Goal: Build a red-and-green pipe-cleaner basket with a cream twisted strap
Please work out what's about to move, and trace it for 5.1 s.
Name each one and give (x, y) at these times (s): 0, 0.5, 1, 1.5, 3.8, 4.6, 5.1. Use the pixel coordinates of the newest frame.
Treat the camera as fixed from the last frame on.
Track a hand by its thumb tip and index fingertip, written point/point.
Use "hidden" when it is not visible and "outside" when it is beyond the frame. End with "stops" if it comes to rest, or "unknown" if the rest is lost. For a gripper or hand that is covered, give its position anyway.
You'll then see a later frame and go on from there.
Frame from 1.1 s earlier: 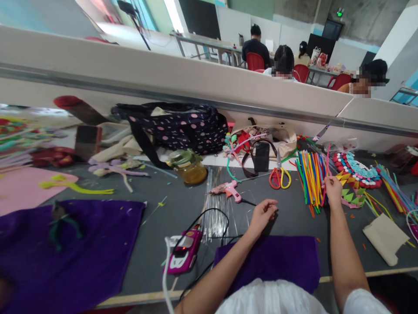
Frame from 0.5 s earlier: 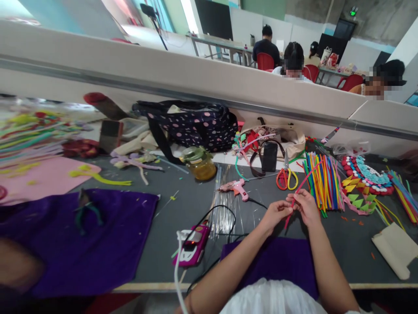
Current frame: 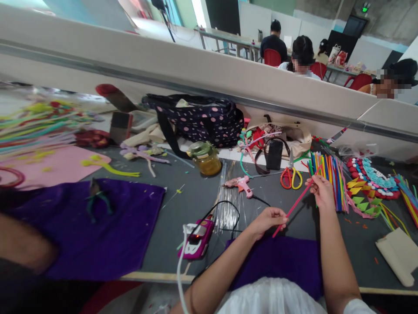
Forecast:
red pipe cleaner: (295, 205) (289, 207) (300, 196) hidden hidden hidden hidden
red-and-green pipe-cleaner basket with cream strap: hidden hidden hidden hidden (327, 144) (303, 190) (298, 188)
left hand: (289, 219)/(287, 222) (289, 203)/(288, 205) (288, 202)/(286, 205) (283, 205)/(283, 211) (283, 210)/(283, 217) (277, 193)/(271, 177) (264, 182)/(270, 178)
right hand: (312, 177)/(313, 178) (290, 176)/(292, 178) (307, 166)/(309, 169) (314, 171)/(314, 170) (310, 151)/(322, 146) (316, 210)/(317, 197) (321, 213)/(323, 195)

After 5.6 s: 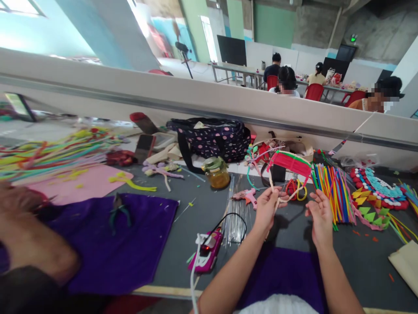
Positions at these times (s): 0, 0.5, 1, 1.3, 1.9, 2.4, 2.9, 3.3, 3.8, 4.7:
red-and-green pipe-cleaner basket with cream strap: (289, 169) (293, 185) (294, 190) (294, 190) (296, 187) (292, 182) (294, 191) (286, 197) (286, 198) (282, 192)
left hand: (279, 189)/(281, 189) (292, 208)/(291, 204) (295, 224)/(293, 219) (294, 225)/(293, 221) (291, 224)/(294, 217) (286, 216)/(285, 212) (270, 201)/(263, 192) (277, 195)/(280, 194) (276, 195)/(278, 194) (274, 195)/(276, 193)
right hand: (311, 201)/(317, 190) (306, 197)/(305, 197) (315, 188)/(313, 190) (314, 186)/(313, 188) (313, 183)/(313, 183) (319, 180)/(309, 178) (305, 191)/(307, 190) (295, 199)/(297, 195) (294, 199)/(296, 195) (284, 195)/(286, 196)

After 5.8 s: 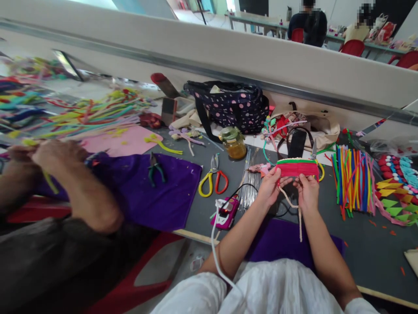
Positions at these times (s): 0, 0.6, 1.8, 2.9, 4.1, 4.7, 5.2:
left hand: (283, 169)/(284, 167) (283, 169)/(285, 169) (285, 169)/(284, 166) (290, 169)/(287, 170) (286, 165)/(289, 166) (286, 167)/(290, 165) (289, 175)/(290, 167)
right hand: (300, 174)/(302, 177) (306, 171)/(307, 173) (314, 176)/(315, 175) (313, 175)/(316, 176) (313, 172)/(313, 170) (310, 179)/(312, 171) (311, 179)/(312, 170)

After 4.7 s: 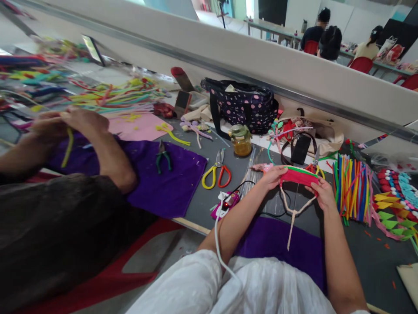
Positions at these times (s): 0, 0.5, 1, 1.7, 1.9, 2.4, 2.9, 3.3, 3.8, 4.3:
red-and-green pipe-cleaner basket with cream strap: (300, 180) (299, 180) (294, 170) (296, 171) (293, 176) (293, 177) (302, 170) (319, 157) (318, 158) (324, 164)
left hand: (289, 170)/(292, 168) (291, 177)/(293, 170) (283, 166)/(282, 163) (279, 158)/(288, 162) (285, 165)/(287, 167) (290, 167)/(288, 168) (293, 180)/(299, 183) (301, 202)/(299, 202) (298, 208)/(297, 207) (297, 213)/(296, 211)
right hand: (311, 183)/(313, 176) (312, 183)/(313, 175) (311, 192)/(306, 190) (308, 204)/(309, 193) (312, 205)/(311, 196) (310, 207)/(309, 201) (296, 199)/(299, 192) (301, 187)/(305, 180) (335, 171)/(332, 169) (331, 170)/(335, 169)

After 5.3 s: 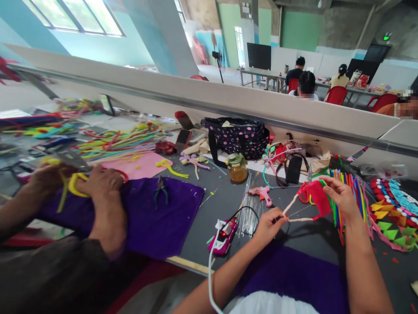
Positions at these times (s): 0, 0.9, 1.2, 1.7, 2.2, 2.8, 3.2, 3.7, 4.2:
red-and-green pipe-cleaner basket with cream strap: (315, 199) (317, 204) (311, 197) (299, 185) (295, 180) (296, 179) (295, 179) (313, 200) (302, 196)
left hand: (289, 218)/(288, 221) (287, 221)/(288, 224) (287, 217)/(285, 221) (284, 209)/(285, 213) (283, 208)/(284, 209) (283, 206)/(284, 207) (282, 206)/(283, 208) (285, 208)/(286, 212) (285, 200)/(286, 196)
right hand: (323, 188)/(321, 180) (314, 194)/(312, 192) (319, 190)/(316, 182) (318, 186)/(317, 182) (312, 188)/(311, 187) (313, 191)/(312, 186) (320, 187)/(316, 184) (319, 191)/(319, 182) (309, 199)/(314, 190)

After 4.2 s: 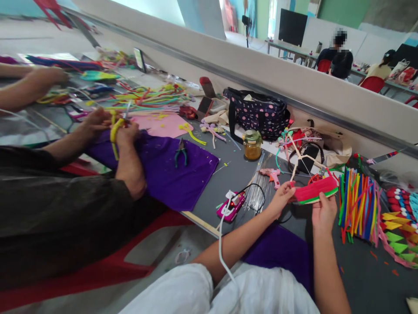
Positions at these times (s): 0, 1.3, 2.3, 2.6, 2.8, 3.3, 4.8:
red-and-green pipe-cleaner basket with cream strap: (314, 188) (303, 201) (303, 211) (303, 212) (302, 211) (304, 211) (311, 198)
left hand: (296, 188)/(296, 183) (289, 192)/(289, 188) (292, 201)/(291, 196) (291, 201)/(289, 196) (291, 200)/(289, 196) (290, 199)/(290, 196) (300, 190)/(298, 187)
right hand: (320, 192)/(328, 184) (319, 206)/(320, 206) (322, 205)/(319, 203) (323, 204)/(319, 203) (321, 206)/(318, 203) (322, 206)/(320, 204) (339, 199)/(336, 194)

